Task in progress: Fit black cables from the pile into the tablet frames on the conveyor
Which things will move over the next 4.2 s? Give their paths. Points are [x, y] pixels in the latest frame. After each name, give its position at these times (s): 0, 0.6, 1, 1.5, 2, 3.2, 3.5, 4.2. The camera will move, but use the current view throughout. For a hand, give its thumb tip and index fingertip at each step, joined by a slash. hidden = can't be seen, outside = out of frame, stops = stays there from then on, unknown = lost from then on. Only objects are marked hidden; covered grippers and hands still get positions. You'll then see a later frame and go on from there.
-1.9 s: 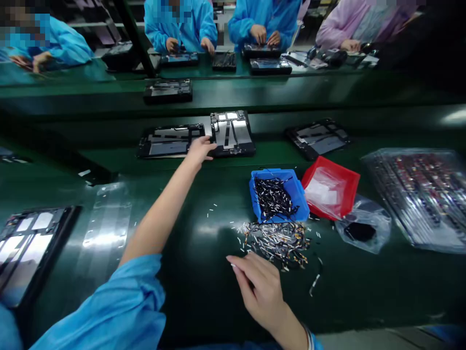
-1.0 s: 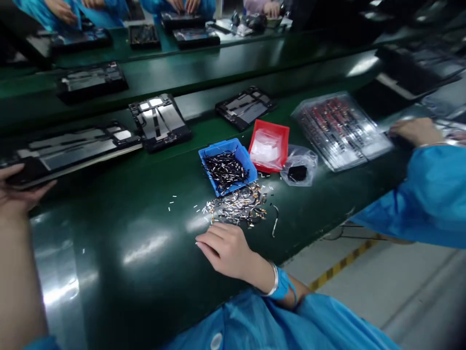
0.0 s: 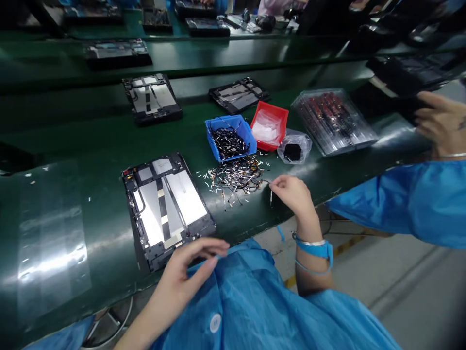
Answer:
thin black cable: [270, 191] [212, 199] [208, 197] [197, 194] [191, 195] [134, 209] [134, 207] [137, 206]
left hand: [218, 255]/[227, 245] [216, 204]/[218, 204] [208, 203]/[213, 198] [201, 205]/[207, 193] [196, 210]/[195, 182] [116, 242]/[118, 223] [129, 242]/[134, 221] [134, 238]/[138, 220]
right hand: [272, 187]/[272, 190] [220, 203]/[213, 205] [225, 179]/[218, 182] [202, 199]/[196, 203] [197, 207]/[188, 208] [135, 204]/[134, 202] [138, 199]/[136, 199] [145, 192]/[142, 196]

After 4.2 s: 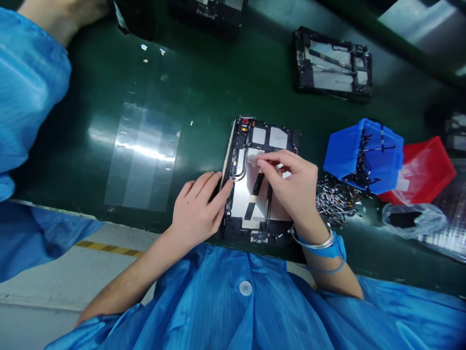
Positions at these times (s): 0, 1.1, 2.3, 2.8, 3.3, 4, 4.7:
black tablet frame: [261, 181] [261, 181] [434, 26] [430, 45] stops
black tablet frame: [333, 64] [333, 64] [333, 64] [362, 14] [302, 87] [238, 165] [275, 208]
left hand: [222, 199]/[233, 182] [222, 199]/[232, 183] [374, 33]/[373, 19] [343, 29]/outside unknown
right hand: [260, 161]/[253, 161] [256, 162]/[247, 152] [336, 213]/[327, 195] [327, 208]/[309, 199] [319, 207]/[301, 201] [315, 203]/[299, 200] [382, 186]/[377, 184]

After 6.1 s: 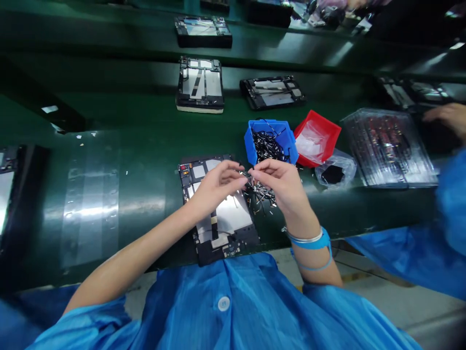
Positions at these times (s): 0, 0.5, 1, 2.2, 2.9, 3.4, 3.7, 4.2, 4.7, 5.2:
black tablet frame: [218, 209] [218, 209] [218, 209] [218, 209] [218, 209] [218, 209] [218, 209] [218, 209] [221, 202] [207, 194]
thin black cable: [248, 178] [240, 186] [241, 187] [200, 194] [192, 203] [191, 200] [193, 200] [196, 200] [195, 201] [187, 176]
left hand: [250, 179]/[247, 171] [242, 188]/[247, 187] [240, 194]/[245, 178] [167, 217]/[175, 202] [176, 229]/[188, 216] [174, 227]/[188, 215] [176, 227]/[193, 213] [177, 228]/[194, 214] [204, 255]/[183, 216] [176, 232]/[168, 203]
right hand: [249, 172]/[251, 174] [242, 179]/[238, 184] [252, 188]/[242, 187] [199, 190]/[199, 188] [192, 199]/[191, 196] [203, 193]/[196, 189] [204, 209]/[196, 207] [203, 197]/[195, 192] [241, 213]/[248, 197] [243, 201]/[242, 192]

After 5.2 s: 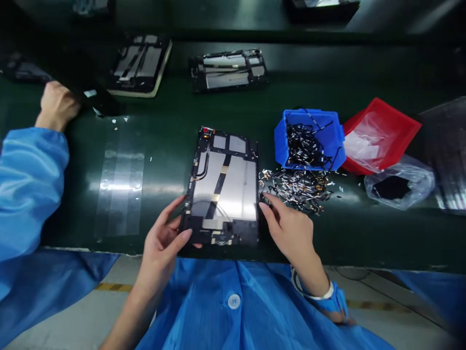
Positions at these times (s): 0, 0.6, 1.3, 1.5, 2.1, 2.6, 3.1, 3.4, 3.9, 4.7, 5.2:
black tablet frame: [224, 190] [280, 64] [262, 70] stops
black tablet frame: [228, 70] [228, 70] [217, 61] [214, 59] [201, 192] [226, 200] [226, 200] [226, 200] [226, 200] [226, 200] [230, 199]
thin black cable: hidden hidden hidden hidden [344, 91] [248, 203] [263, 202] [255, 197] [246, 188] [249, 205] [243, 205]
left hand: [187, 228]/[182, 196] [269, 69]/[268, 58] [195, 67]/[182, 60] [184, 63]/[180, 55] [195, 231]/[187, 220] [219, 240]/[226, 229] [251, 219]/[255, 209] [253, 216]/[257, 209] [249, 208]/[254, 197] [244, 224]/[246, 186] [205, 166]/[212, 145]
right hand: [262, 204]/[262, 193] [289, 196]/[276, 196] [295, 194]/[284, 193] [320, 173]/[311, 172] [331, 116]/[327, 121] [240, 224]/[240, 226] [250, 214]/[247, 222] [258, 210]/[250, 208] [270, 209]/[257, 205] [269, 210]/[255, 203] [247, 194]/[244, 192]

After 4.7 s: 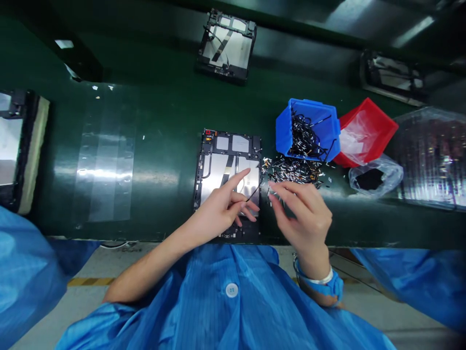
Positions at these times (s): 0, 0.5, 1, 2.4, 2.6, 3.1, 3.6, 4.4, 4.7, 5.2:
black tablet frame: [229, 185] [229, 186] [229, 188] [229, 188] [229, 188] [229, 188] [229, 188] [223, 187] [195, 118] [196, 40]
thin black cable: [256, 190] [252, 188] [208, 184] [210, 180] [208, 181] [209, 181] [207, 181] [206, 168] [196, 84] hidden
left hand: [251, 207]/[251, 171] [208, 149]/[216, 128] [181, 201]/[194, 186] [183, 206]/[199, 193] [183, 205]/[199, 193] [185, 207]/[201, 194] [186, 207]/[202, 194] [195, 219]/[188, 188] [191, 141]/[175, 105] [210, 61]/[193, 26]
right hand: [275, 194]/[263, 187] [256, 177]/[254, 175] [206, 179]/[205, 169] [207, 175]/[204, 169] [205, 176]/[201, 170] [210, 175]/[203, 169] [221, 192]/[209, 183] [249, 199]/[248, 178] [310, 174]/[299, 166] [326, 165]/[321, 168]

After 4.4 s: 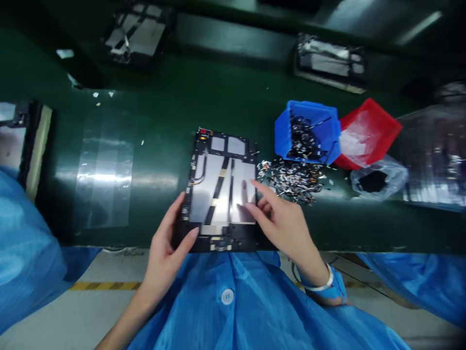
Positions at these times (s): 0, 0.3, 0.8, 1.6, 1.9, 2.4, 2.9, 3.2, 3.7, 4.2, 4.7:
black tablet frame: [222, 190] [193, 121] [194, 43] stops
black tablet frame: [331, 61] [331, 61] [331, 61] [331, 61] [331, 61] [331, 61] [331, 61] [331, 61] [279, 37] [293, 39] [184, 179]
thin black cable: [203, 172] [191, 89] hidden hidden hidden hidden hidden hidden hidden hidden hidden
thin black cable: hidden hidden [324, 166] [257, 178] [247, 170] [245, 181] [251, 181] [254, 185] [285, 177] [297, 177] [306, 180]
left hand: [192, 224]/[185, 192] [186, 146]/[170, 110] [206, 65]/[189, 30] [260, 189]/[258, 191] [252, 187]/[258, 182] [246, 186]/[248, 161] [245, 190]/[247, 160] [254, 191]/[249, 163] [258, 33]/[241, 31] [252, 27]/[253, 26] [188, 226]/[176, 222]
right hand: [247, 203]/[246, 181] [308, 178]/[298, 169] [326, 167]/[322, 170] [258, 190]/[253, 186] [254, 181]/[247, 177] [254, 183]/[248, 183] [277, 174]/[264, 164] [263, 181]/[253, 183] [296, 175]/[283, 171] [304, 170]/[299, 167] [307, 172]/[306, 171]

